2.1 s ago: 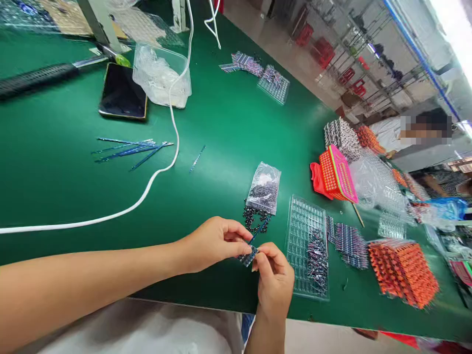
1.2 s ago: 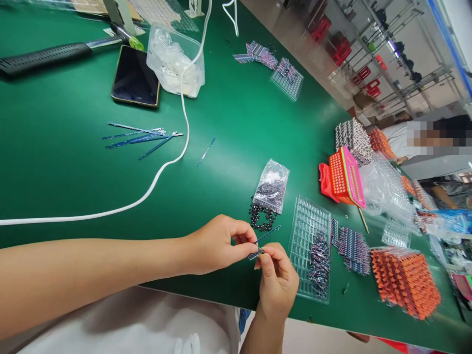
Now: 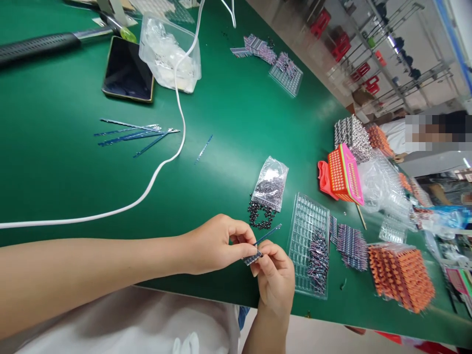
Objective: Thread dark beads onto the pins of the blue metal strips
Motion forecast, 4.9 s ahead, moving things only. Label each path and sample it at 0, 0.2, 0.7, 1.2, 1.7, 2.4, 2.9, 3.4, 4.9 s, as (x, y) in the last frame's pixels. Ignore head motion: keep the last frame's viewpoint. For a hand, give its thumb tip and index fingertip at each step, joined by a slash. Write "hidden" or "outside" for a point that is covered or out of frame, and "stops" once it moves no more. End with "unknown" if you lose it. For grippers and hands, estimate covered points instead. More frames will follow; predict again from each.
small bunch of blue metal pin strips: (252, 259) (250, 261) (248, 262) (246, 264) (246, 265) (253, 252) (252, 255) (250, 254) (250, 233)
long thin blue metal strip: (268, 234) (268, 236) (267, 238) (267, 241) (266, 241) (269, 234) (268, 245) (261, 249) hidden
left hand: (256, 250)/(251, 259) (255, 252)/(250, 261) (254, 252)/(248, 260) (252, 254)/(245, 263) (254, 256)/(244, 264) (255, 251)/(258, 250) (257, 248)/(248, 257) (258, 245)/(246, 251) (256, 224)/(249, 229)
right hand: (263, 256)/(258, 256) (260, 259)/(257, 257) (255, 258)/(254, 257) (253, 259)/(252, 259) (254, 259)/(252, 259) (262, 253)/(260, 251) (259, 256)/(257, 255) (277, 260)/(270, 259) (277, 243)/(270, 234)

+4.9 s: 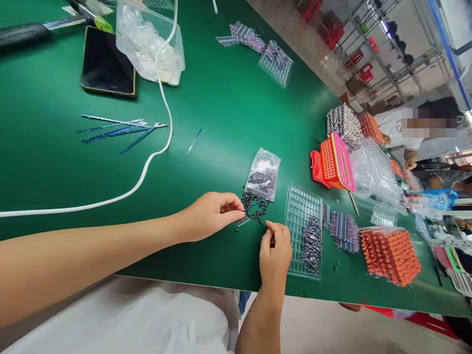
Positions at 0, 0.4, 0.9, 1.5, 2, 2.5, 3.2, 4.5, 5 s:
small bunch of blue metal pin strips: (243, 221) (243, 220) (243, 223) (243, 223) (242, 222) (243, 227) (251, 236) (252, 241) (252, 241)
long thin blue metal strip: hidden hidden hidden hidden hidden hidden (265, 225) (262, 247) (262, 246)
left hand: (248, 213)/(242, 218) (249, 213)/(242, 218) (249, 215)/(242, 220) (249, 216)/(242, 220) (249, 215)/(242, 219) (249, 220)/(243, 225) (253, 232)/(250, 237) (246, 239)/(252, 245) (245, 239)/(251, 245)
right hand: (271, 231)/(264, 223) (263, 228)/(259, 223) (264, 228)/(260, 223) (266, 228)/(262, 225) (264, 229)/(260, 223) (266, 226)/(261, 225) (261, 233)/(259, 229) stops

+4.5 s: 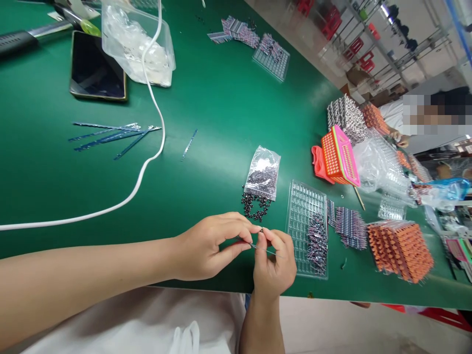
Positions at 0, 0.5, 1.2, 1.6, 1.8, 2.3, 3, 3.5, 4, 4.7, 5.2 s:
small bunch of blue metal pin strips: (252, 245) (252, 245) (253, 233) (253, 235) (253, 235) (253, 236) (250, 238) (249, 238) (248, 238) stops
long thin blue metal strip: (263, 251) (262, 249) (263, 215) (262, 214) (262, 214) (263, 215) (262, 213) stops
left hand: (246, 243)/(252, 249) (245, 243)/(251, 249) (251, 228)/(249, 228) (253, 231)/(249, 230) (253, 230)/(249, 230) (252, 230)/(249, 232) (252, 234)/(249, 234) (252, 232)/(248, 235) stops
right hand: (261, 237)/(261, 232) (261, 237)/(261, 231) (261, 239)/(259, 238) (260, 239)/(259, 238) (260, 239)/(259, 238) (260, 238)/(260, 238) (259, 238)/(257, 239) stops

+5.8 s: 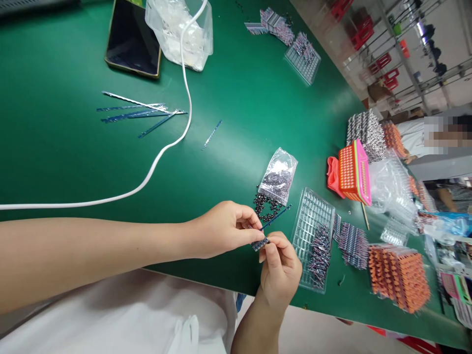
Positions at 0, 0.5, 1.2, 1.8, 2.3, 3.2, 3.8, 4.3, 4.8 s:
small bunch of blue metal pin strips: (260, 244) (261, 244) (254, 252) (250, 254) (249, 255) (260, 241) (260, 235) (259, 231) (259, 225)
long thin blue metal strip: (277, 216) (275, 218) (274, 229) (274, 232) (273, 235) (278, 229) hidden hidden hidden
left hand: (267, 236)/(260, 240) (267, 239)/(259, 241) (259, 244)/(251, 250) (256, 247)/(248, 253) (256, 247)/(248, 255) (263, 238)/(255, 244) (266, 231)/(255, 234) (266, 226)/(255, 229) (264, 220)/(256, 224)
right hand: (269, 243)/(266, 243) (269, 243)/(267, 243) (261, 250)/(260, 248) (258, 250)/(256, 249) (256, 251)/(255, 249) (266, 243)/(265, 243) (323, 255)/(315, 249) (338, 234)/(332, 233) (275, 234)/(270, 227)

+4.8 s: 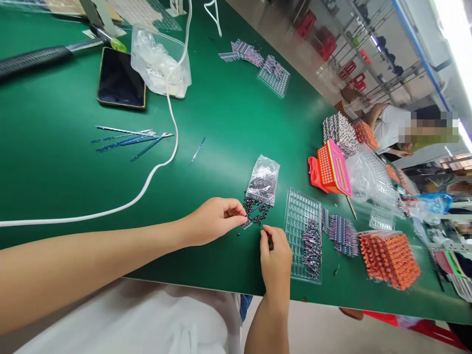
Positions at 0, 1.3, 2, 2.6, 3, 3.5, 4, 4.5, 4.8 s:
small bunch of blue metal pin strips: (247, 224) (254, 240) stops
long thin blue metal strip: hidden (269, 228) (268, 228) (269, 236) (268, 235) (270, 238) stops
left hand: (250, 219)/(245, 224) (254, 239)/(253, 242) (254, 239)/(253, 241) (250, 241)/(253, 243) stops
right hand: (265, 232)/(260, 227) (261, 239)/(259, 237) (260, 240)/(262, 237) (260, 241)/(261, 239) stops

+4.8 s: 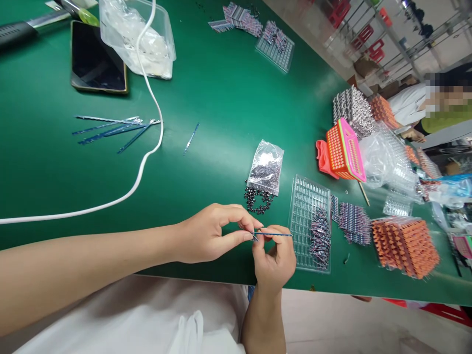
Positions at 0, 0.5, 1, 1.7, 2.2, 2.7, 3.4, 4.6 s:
long thin blue metal strip: (273, 234) (273, 232) (272, 236) (271, 246) (271, 244) (272, 241) (269, 211) (269, 211)
left hand: (250, 235)/(253, 239) (250, 235)/(253, 238) (251, 237)/(253, 240) (251, 241)/(255, 244) (250, 239)/(254, 242) (251, 240)/(254, 243) (254, 230)/(253, 229) (255, 227)/(253, 227)

